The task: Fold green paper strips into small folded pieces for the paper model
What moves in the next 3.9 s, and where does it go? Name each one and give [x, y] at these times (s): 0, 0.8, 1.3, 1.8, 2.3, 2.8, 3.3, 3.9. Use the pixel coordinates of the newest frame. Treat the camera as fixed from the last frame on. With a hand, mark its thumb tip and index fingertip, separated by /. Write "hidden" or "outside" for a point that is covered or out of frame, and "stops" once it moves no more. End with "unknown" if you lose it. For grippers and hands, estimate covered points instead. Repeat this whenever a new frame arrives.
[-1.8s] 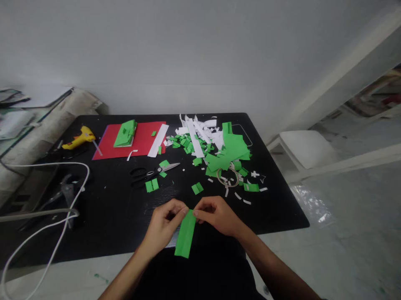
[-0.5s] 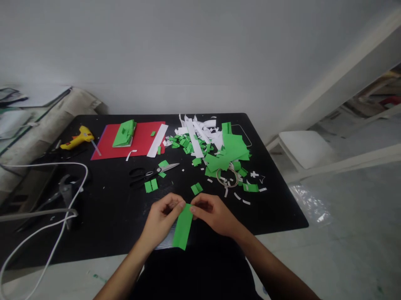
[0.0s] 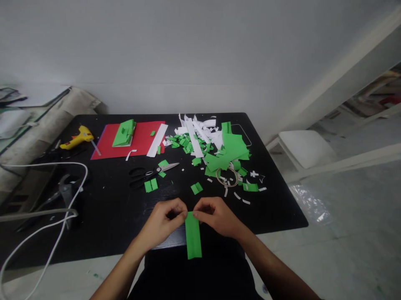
folded green paper strip: [193, 235] [186, 203] [185, 187] [187, 185] [186, 178] [186, 183] [188, 186] [188, 186]
left hand: [186, 212]/[184, 218] [185, 187]/[188, 185] [180, 176]/[182, 176] [184, 180]/[187, 176] [184, 174]/[183, 178] [179, 176]/[186, 177] [182, 177]/[185, 173] [183, 179]/[184, 169]
right hand: [193, 214]/[194, 217] [191, 186]/[189, 181] [191, 180]/[187, 175] [189, 177]/[188, 175] [187, 178]/[191, 176] [193, 174]/[189, 168] [192, 176]/[188, 173] [191, 176]/[189, 172]

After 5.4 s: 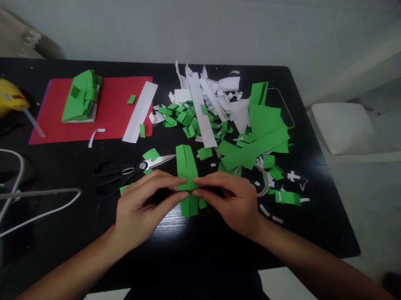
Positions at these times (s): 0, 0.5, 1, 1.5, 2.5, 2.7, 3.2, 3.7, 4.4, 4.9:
folded green paper strip: [187, 178] [190, 179] [190, 183] [183, 208] [192, 179] [192, 179] [189, 174] [190, 174] [190, 177] [189, 180]
left hand: [185, 194]/[186, 182] [185, 198]/[188, 188] [182, 198]/[187, 191] [183, 191]/[185, 193] [179, 179]/[182, 182] [180, 178]/[182, 183] [176, 175]/[178, 176] [179, 183]/[181, 167] [178, 183]/[182, 170] [176, 182]/[185, 174]
right hand: [194, 193]/[192, 183] [194, 196]/[192, 191] [195, 196]/[194, 192] [194, 191]/[197, 189] [208, 164]/[209, 172] [206, 165]/[206, 170] [204, 167]/[206, 165] [205, 170]/[207, 155] [207, 165]/[206, 159] [199, 181]/[196, 160]

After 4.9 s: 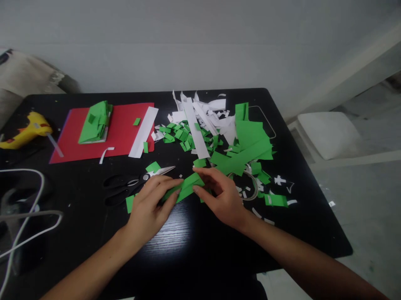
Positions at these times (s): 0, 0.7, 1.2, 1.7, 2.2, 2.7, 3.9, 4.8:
folded green paper strip: [186, 187] [187, 191] [183, 195] [186, 205] [186, 211] [186, 215] [179, 219] [178, 215]
left hand: [175, 190]/[182, 182] [180, 196]/[190, 188] [181, 205]/[187, 185] [177, 198]/[189, 189] [178, 200]/[188, 193] [178, 200]/[191, 194] [176, 206]/[181, 205] [174, 204]/[184, 198]
right hand: [195, 188]/[192, 170] [196, 185]/[193, 179] [195, 186]/[193, 171] [196, 187]/[195, 180] [193, 188]/[191, 183] [192, 189]/[189, 184] [192, 195]/[185, 187] [192, 193]/[185, 185]

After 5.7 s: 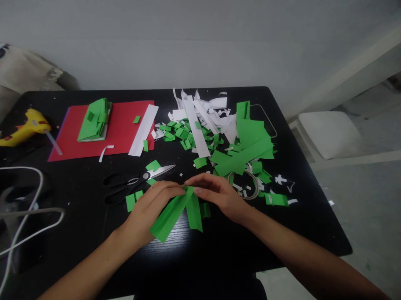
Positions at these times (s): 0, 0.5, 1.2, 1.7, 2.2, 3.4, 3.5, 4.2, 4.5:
left hand: [174, 201]/[184, 194] [175, 201]/[184, 196] [183, 203]/[175, 203] [182, 202]/[179, 204] [181, 197]/[180, 204] [182, 202]/[179, 197] [182, 200]/[179, 196] [177, 196]/[182, 193] [175, 195]/[182, 191]
right hand: [192, 191]/[186, 185] [192, 192]/[187, 186] [192, 192]/[187, 185] [192, 193]/[186, 186] [190, 196]/[184, 190] [191, 199]/[186, 186] [191, 199]/[187, 184] [185, 211]/[186, 187] [184, 213]/[185, 189]

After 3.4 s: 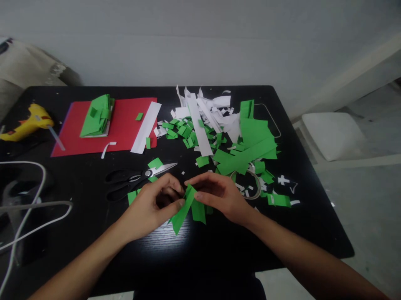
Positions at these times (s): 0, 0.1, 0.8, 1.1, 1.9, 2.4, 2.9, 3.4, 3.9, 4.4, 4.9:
folded green paper strip: [187, 208] [188, 207] [183, 208] [181, 209] [180, 204] [177, 200] [189, 237] [189, 233] [190, 223] [190, 223] [188, 225]
left hand: [184, 200]/[181, 195] [184, 198]/[181, 194] [179, 194]/[184, 191] [177, 193]/[185, 189] [180, 195]/[183, 195] [181, 201]/[187, 194] [171, 207]/[193, 212] [174, 207]/[184, 213] [175, 212]/[184, 211] [177, 212]/[185, 213] [177, 214]/[187, 215]
right hand: [193, 197]/[189, 184] [194, 198]/[190, 183] [187, 210]/[188, 186] [187, 212]/[187, 188] [186, 202]/[185, 188] [188, 195]/[186, 186] [186, 208]/[186, 201] [188, 212]/[185, 202] [188, 210]/[187, 202] [188, 209]/[186, 205] [188, 211]/[186, 208]

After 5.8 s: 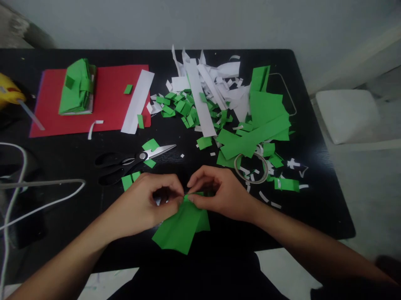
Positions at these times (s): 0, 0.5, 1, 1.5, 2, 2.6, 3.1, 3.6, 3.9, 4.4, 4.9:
folded green paper strip: [182, 225] [182, 230] [177, 222] [188, 210] [194, 213] [193, 198] [189, 206] [184, 212] [181, 214] [178, 217] [177, 220]
left hand: [178, 199]/[181, 204] [176, 207]/[176, 212] [178, 198]/[173, 203] [181, 184]/[183, 180] [184, 189]/[196, 184] [192, 194]/[181, 184] [187, 192]/[179, 196] [183, 188]/[182, 191] [183, 189]/[182, 194] [182, 190]/[181, 195] [180, 196]/[180, 201]
right hand: [187, 201]/[189, 188] [191, 210]/[188, 198] [188, 195]/[186, 195] [191, 182]/[186, 184] [190, 183]/[187, 182] [193, 179]/[190, 174] [192, 176]/[190, 177] [190, 182]/[188, 185] [188, 185]/[186, 188] [187, 191]/[185, 191] [186, 196]/[183, 197]

